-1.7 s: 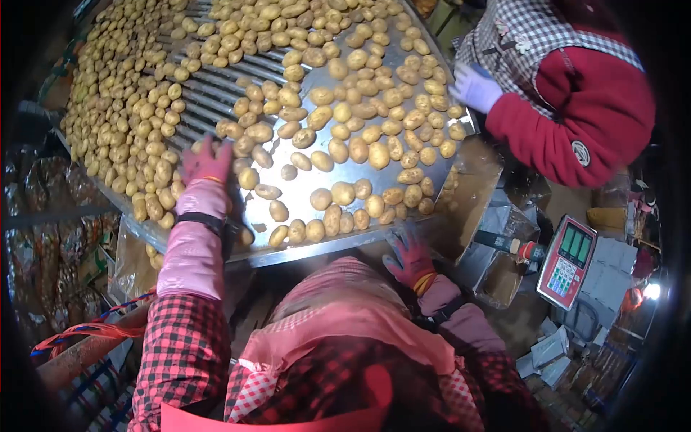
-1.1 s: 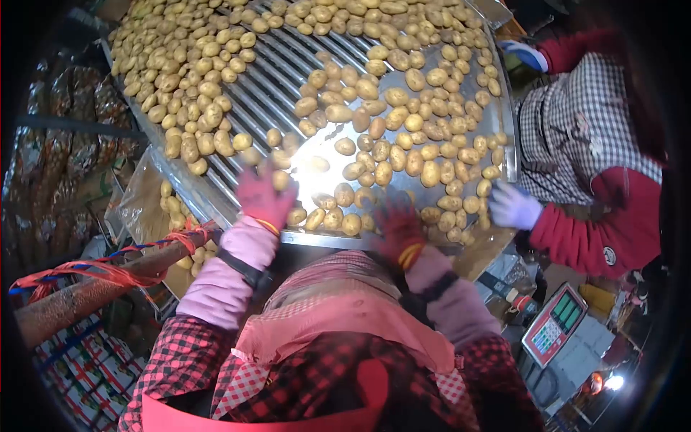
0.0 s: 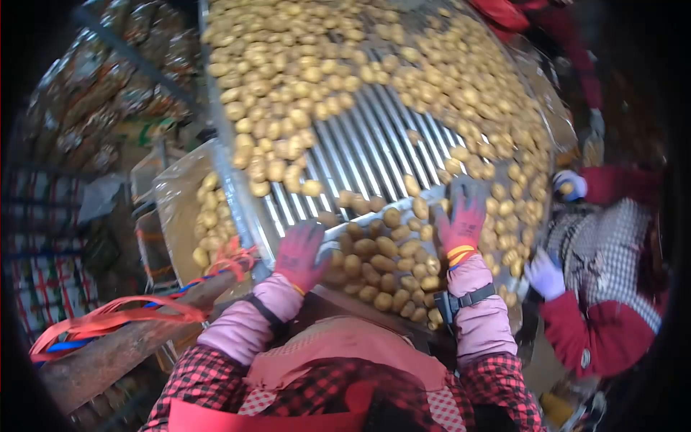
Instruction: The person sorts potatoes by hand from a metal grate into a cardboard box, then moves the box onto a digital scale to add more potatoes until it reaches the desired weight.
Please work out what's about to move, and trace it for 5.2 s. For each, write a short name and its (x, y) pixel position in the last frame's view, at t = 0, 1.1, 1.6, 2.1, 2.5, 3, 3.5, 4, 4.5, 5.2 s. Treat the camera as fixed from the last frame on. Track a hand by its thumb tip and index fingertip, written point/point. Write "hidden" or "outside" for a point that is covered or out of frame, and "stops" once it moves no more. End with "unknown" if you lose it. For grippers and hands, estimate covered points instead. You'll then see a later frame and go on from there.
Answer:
left hand: (328, 256)/(322, 228) (339, 239)/(319, 207) (318, 313)/(330, 294) (305, 273)/(327, 271) (316, 267)/(325, 254) (311, 258)/(315, 245) (309, 257)/(315, 246) (367, 271)/(372, 246) (363, 234)/(373, 214) (302, 251)/(304, 228)
right hand: (435, 208)/(454, 184) (388, 257)/(401, 223) (338, 214)/(334, 205) (317, 279)/(315, 256) (407, 281)/(427, 256) (311, 145)/(302, 127) (339, 176)/(337, 164) (410, 307)/(429, 280) (410, 306)/(426, 281) (363, 193)/(370, 160)

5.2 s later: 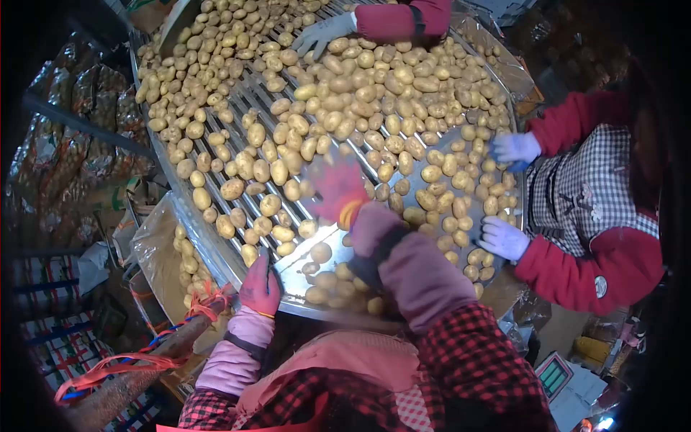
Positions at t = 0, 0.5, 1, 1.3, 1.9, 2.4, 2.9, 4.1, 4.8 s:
greenish-yellow potato: hidden (285, 55) (285, 55) (285, 55) (324, 123) (390, 251) (310, 343) hidden hidden
left hand: (270, 274)/(265, 253) (273, 268)/(267, 249) (274, 268)/(268, 247) (275, 268)/(269, 247) (273, 265)/(268, 244) (301, 271)/(298, 251) (295, 306)/(331, 301) (168, 397)/(169, 383) (255, 358)/(262, 345)
right hand: (311, 203)/(309, 168) (345, 104)/(355, 74) (331, 160)/(329, 143) (360, 142)/(364, 124) (341, 110)/(342, 96) (394, 215)/(389, 197) (391, 297)/(389, 272) (292, 354)/(288, 346) (365, 305)/(379, 278)

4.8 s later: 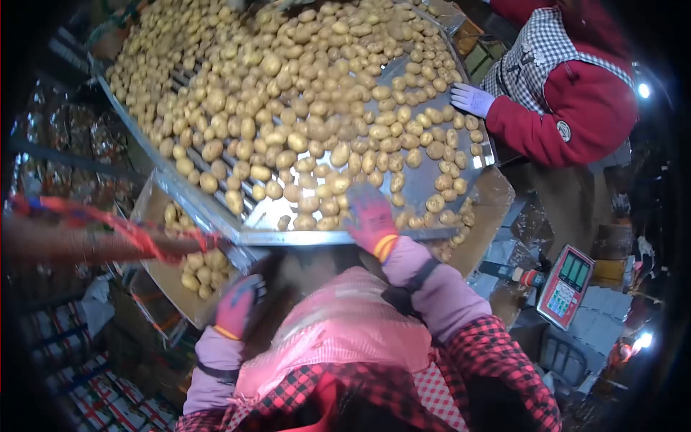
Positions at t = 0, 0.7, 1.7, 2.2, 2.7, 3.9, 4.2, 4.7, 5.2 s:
left hand: (253, 293)/(258, 281) (359, 183)/(358, 152) (273, 165)/(252, 145) (272, 210)/(262, 187) (257, 203)/(240, 182) (257, 204)/(242, 185) (253, 198)/(241, 179) (253, 203)/(241, 182) (258, 203)/(242, 183)
right hand: (349, 220)/(355, 190) (444, 244)/(455, 225) (415, 235)/(419, 214) (397, 213)/(398, 191) (307, 181)/(304, 152) (373, 163)/(375, 130) (339, 73)/(346, 45) (310, 52)/(317, 43) (293, 200)/(283, 167)

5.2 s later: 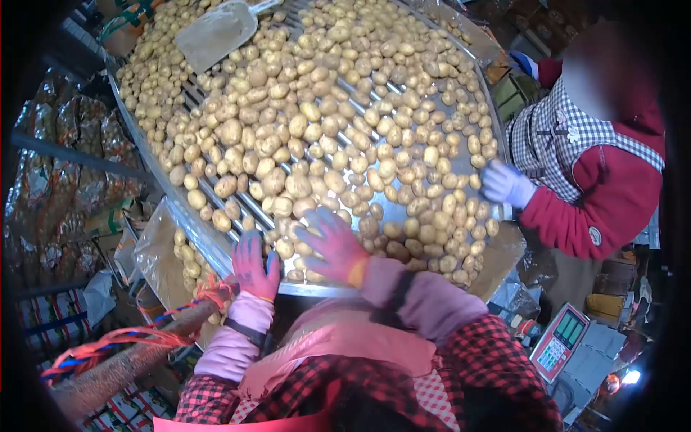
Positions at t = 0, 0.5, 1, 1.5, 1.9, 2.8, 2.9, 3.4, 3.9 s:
large brown potato: hidden hidden hidden (258, 244) (272, 271) (203, 317) hidden hidden hidden
yellow potato: hidden hidden hidden hidden (285, 156) (184, 309) hidden hidden hidden
left hand: (274, 256)/(258, 236) (296, 268)/(293, 244) (276, 261)/(261, 236) (230, 231)/(256, 211) (252, 254)/(275, 240) (177, 314)/(193, 301) (188, 319)/(205, 308) (329, 292)/(324, 259) (317, 207)/(308, 185)
right hand: (310, 261)/(302, 227) (383, 250)/(389, 219) (268, 179)/(263, 156) (240, 163)/(228, 157) (289, 164)/(273, 151) (322, 237)/(316, 213) (356, 232)/(359, 212) (377, 257)/(382, 231) (425, 293)/(441, 267)

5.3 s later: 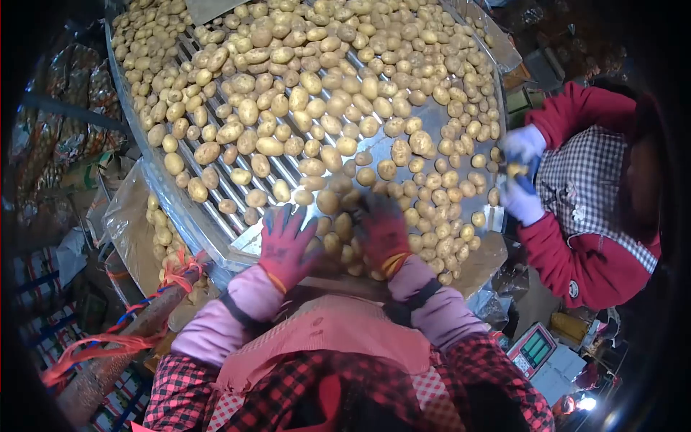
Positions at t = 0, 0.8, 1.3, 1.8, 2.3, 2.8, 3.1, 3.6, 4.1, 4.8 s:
small potato: hidden (276, 262) (224, 307) hidden hidden hidden hidden hidden hidden hidden
left hand: (308, 243)/(302, 212) (285, 272)/(291, 244) (241, 320)/(242, 306) (186, 347)/(190, 342) (250, 305)/(249, 287) (299, 153)/(287, 130) (317, 180)/(308, 159) (286, 261)/(277, 232) (348, 252)/(355, 230) (306, 284)/(312, 262)
right hand: (360, 228)/(362, 200) (307, 247)/(306, 220) (312, 203)/(325, 171) (330, 318)/(323, 301) (344, 278)/(351, 249) (393, 319)/(406, 296) (393, 320)/(407, 297) (392, 320)/(408, 295) (391, 327)/(405, 301) (415, 282)/(437, 252)

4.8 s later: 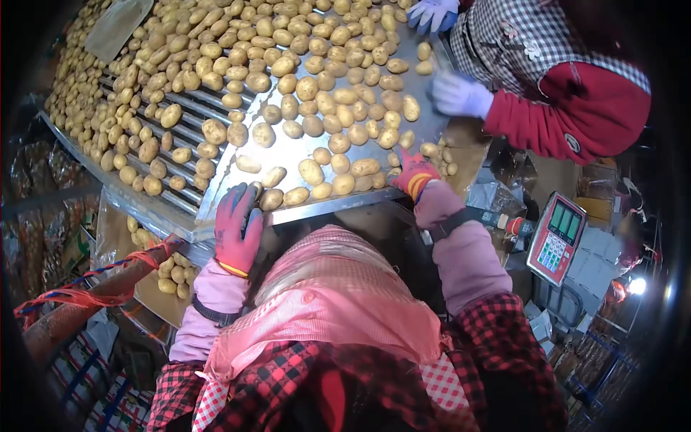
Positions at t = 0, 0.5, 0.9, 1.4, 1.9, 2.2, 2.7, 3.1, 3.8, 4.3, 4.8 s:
handful of small potatoes: hidden hidden (293, 174) (265, 184) (223, 261) (205, 348) hidden hidden hidden hidden hidden
small potato: hidden hidden hidden (381, 135) (344, 180) (168, 322) hidden hidden hidden hidden hidden
left hand: (256, 216)/(251, 190) (279, 202)/(284, 183) (273, 149)/(311, 147) (237, 165)/(286, 159) (205, 260)/(233, 232) (190, 343)/(196, 339) (221, 360)/(226, 352) (197, 244)/(199, 220) (195, 194)/(179, 172) (197, 196)/(181, 179) (195, 195)/(181, 178)
right hand: (390, 183)/(401, 145) (389, 177)/(404, 137) (378, 174)/(386, 149) (361, 192)/(375, 170) (338, 189)/(337, 174) (173, 323)/(161, 314) (191, 316)/(181, 298) (299, 255)/(291, 232) (316, 95)/(322, 59) (216, 16)/outside (190, 94)/(174, 84)

